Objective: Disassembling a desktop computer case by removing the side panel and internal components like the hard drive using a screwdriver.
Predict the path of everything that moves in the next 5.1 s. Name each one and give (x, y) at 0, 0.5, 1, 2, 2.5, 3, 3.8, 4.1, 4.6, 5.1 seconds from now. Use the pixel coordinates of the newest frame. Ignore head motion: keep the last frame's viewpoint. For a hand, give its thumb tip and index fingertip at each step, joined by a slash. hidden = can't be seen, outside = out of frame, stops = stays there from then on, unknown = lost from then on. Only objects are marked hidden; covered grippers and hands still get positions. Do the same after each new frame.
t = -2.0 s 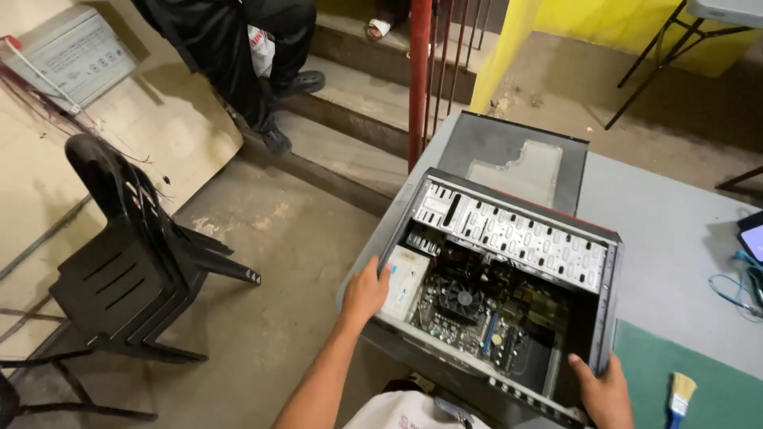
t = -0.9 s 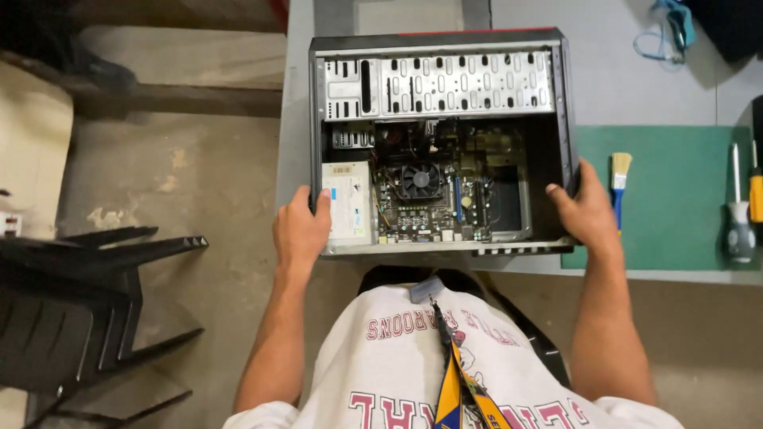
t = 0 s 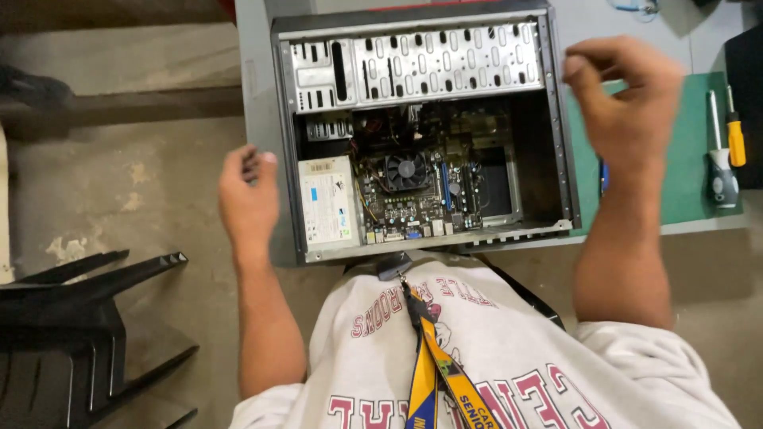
left hand: (267, 157)/(256, 149) (275, 142)/(269, 135) (280, 144)/(273, 137) (286, 138)/(279, 131) (310, 137)/(274, 116) (313, 141)/(272, 115) stops
right hand: (563, 58)/(565, 55) (609, 59)/(612, 61) (608, 56)/(611, 58) (581, 80)/(584, 88) (393, 225)/(401, 221) (386, 227)/(371, 214) (377, 232)/(382, 231) (376, 240)/(384, 230) (376, 237)/(385, 229) (379, 232)/(386, 226)

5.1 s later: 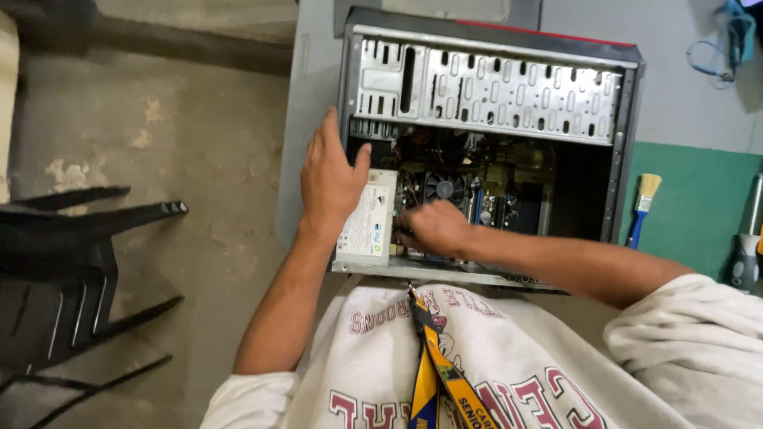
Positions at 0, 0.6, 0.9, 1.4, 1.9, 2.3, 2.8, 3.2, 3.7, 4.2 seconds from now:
left hand: (367, 147)/(332, 109) (366, 142)/(331, 106) (366, 142)/(332, 105) (367, 145)/(332, 107) (368, 145)/(333, 108) (367, 143)/(334, 105) (449, 143)/(426, 67) (528, 162)/(538, 78) (516, 165)/(536, 75) (513, 169)/(534, 79)
right hand: (405, 241)/(413, 237) (601, 153)/(610, 161) (588, 170)/(595, 180) (511, 208)/(519, 211) (508, 197)/(521, 204) (499, 210)/(516, 215) (518, 215)/(519, 229) (515, 210)/(517, 216) (515, 216)/(517, 224) (514, 215)/(519, 230)

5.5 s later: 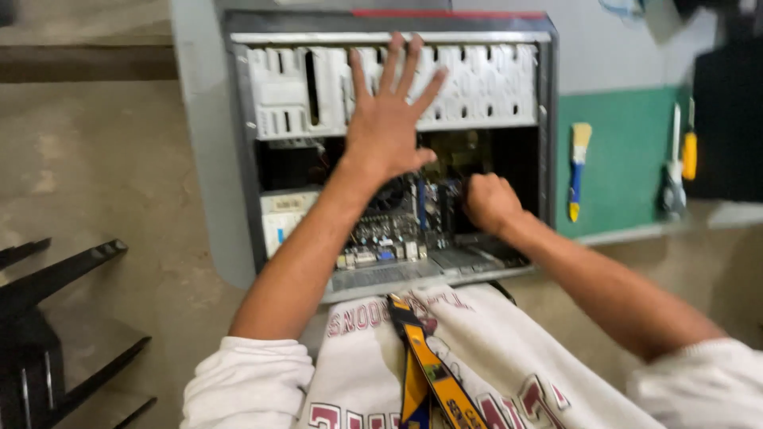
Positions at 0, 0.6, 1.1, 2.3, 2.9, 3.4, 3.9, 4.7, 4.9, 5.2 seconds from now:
gray-handled screwdriver: (674, 174) (674, 174) (674, 174) (674, 174) (674, 174) (674, 174) (674, 174) (676, 177) (679, 172) (685, 148)
left hand: (439, 159)/(447, 66) (439, 161)/(447, 66) (453, 148)/(443, 64) (345, 89)/(325, 44) (415, 139)/(357, 42) (417, 139)/(363, 43) (402, 146)/(367, 48) (410, 168)/(403, 89) (428, 161)/(401, 79) (424, 116)/(402, 66)
right hand: (466, 202)/(476, 200) (444, 169)/(455, 169) (479, 164)/(488, 164) (391, 161)/(399, 165) (389, 160)/(402, 149) (420, 174)/(423, 173) (609, 140)/(608, 139) (644, 192)/(688, 193) (653, 192)/(677, 191) unknown

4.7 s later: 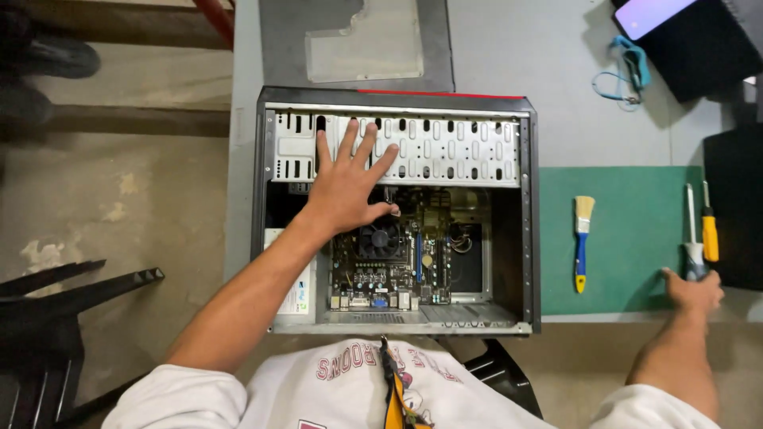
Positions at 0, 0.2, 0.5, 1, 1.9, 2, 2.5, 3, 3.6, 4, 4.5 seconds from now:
gray-handled screwdriver: (694, 253) (698, 248) (688, 220) (650, 108) (408, 73) (408, 72) (408, 84) (398, 93) (391, 93) (402, 107) (410, 109)
left hand: (400, 212)/(397, 145) (412, 205)/(395, 137) (412, 167)/(397, 126) (409, 159)/(399, 120) (383, 145)/(382, 127) (383, 145)/(383, 127) (384, 145)/(385, 126) (384, 145)/(384, 128) (408, 118)/(429, 95) (414, 121)/(420, 129) (416, 120)/(421, 128)

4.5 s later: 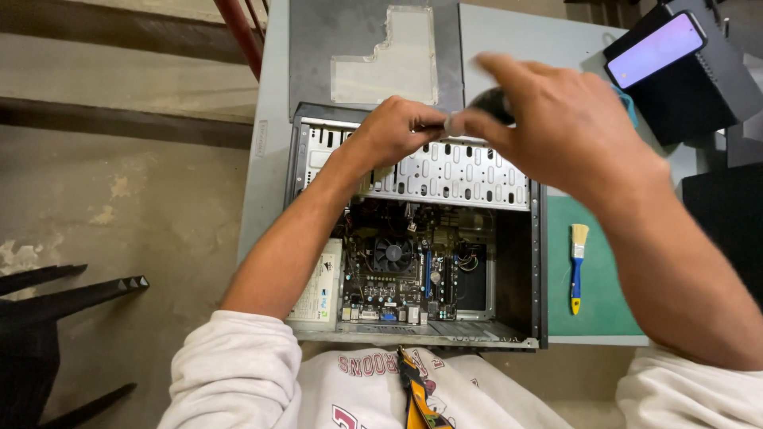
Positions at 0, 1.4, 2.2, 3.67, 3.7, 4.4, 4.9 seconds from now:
gray-handled screwdriver: (467, 120) (450, 119) (447, 107) (456, 113) (457, 113) (437, 101) (481, 133)
left hand: (446, 137)/(450, 145) (457, 140)/(456, 137) (424, 123)/(432, 105) (408, 136)/(417, 118) (408, 136)/(417, 118) (411, 135)/(419, 120) (405, 121)/(426, 122)
right hand: (457, 119)/(480, 61) (464, 112)/(474, 113) (515, 64)/(516, 89) (546, 113)/(517, 122) (546, 111)/(517, 118) (500, 86)/(506, 126) (521, 145)/(522, 115)

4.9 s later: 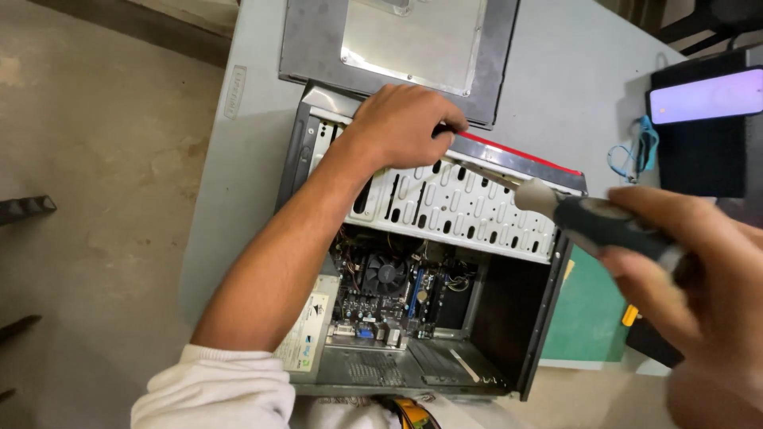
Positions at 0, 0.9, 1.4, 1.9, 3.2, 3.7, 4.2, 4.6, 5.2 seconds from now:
gray-handled screwdriver: (554, 205) (557, 201) (537, 193) (536, 194) (543, 199) (524, 200) (544, 210) (560, 225) (551, 218)
left hand: (441, 133)/(464, 135) (441, 122)/(423, 137) (429, 119)/(415, 141) (434, 125)/(424, 139) (449, 132)/(506, 111) (497, 192)/(503, 197) (496, 192)/(514, 183) (488, 185)/(506, 175) (495, 200)/(488, 176)
right hand: (612, 253)/(614, 199) (585, 224)/(635, 169) (567, 237)/(571, 184) (562, 237)/(566, 163) (543, 238)/(608, 119) (560, 244)/(523, 208) (625, 251)/(562, 206) (591, 268)/(576, 194) (557, 225)/(587, 178)

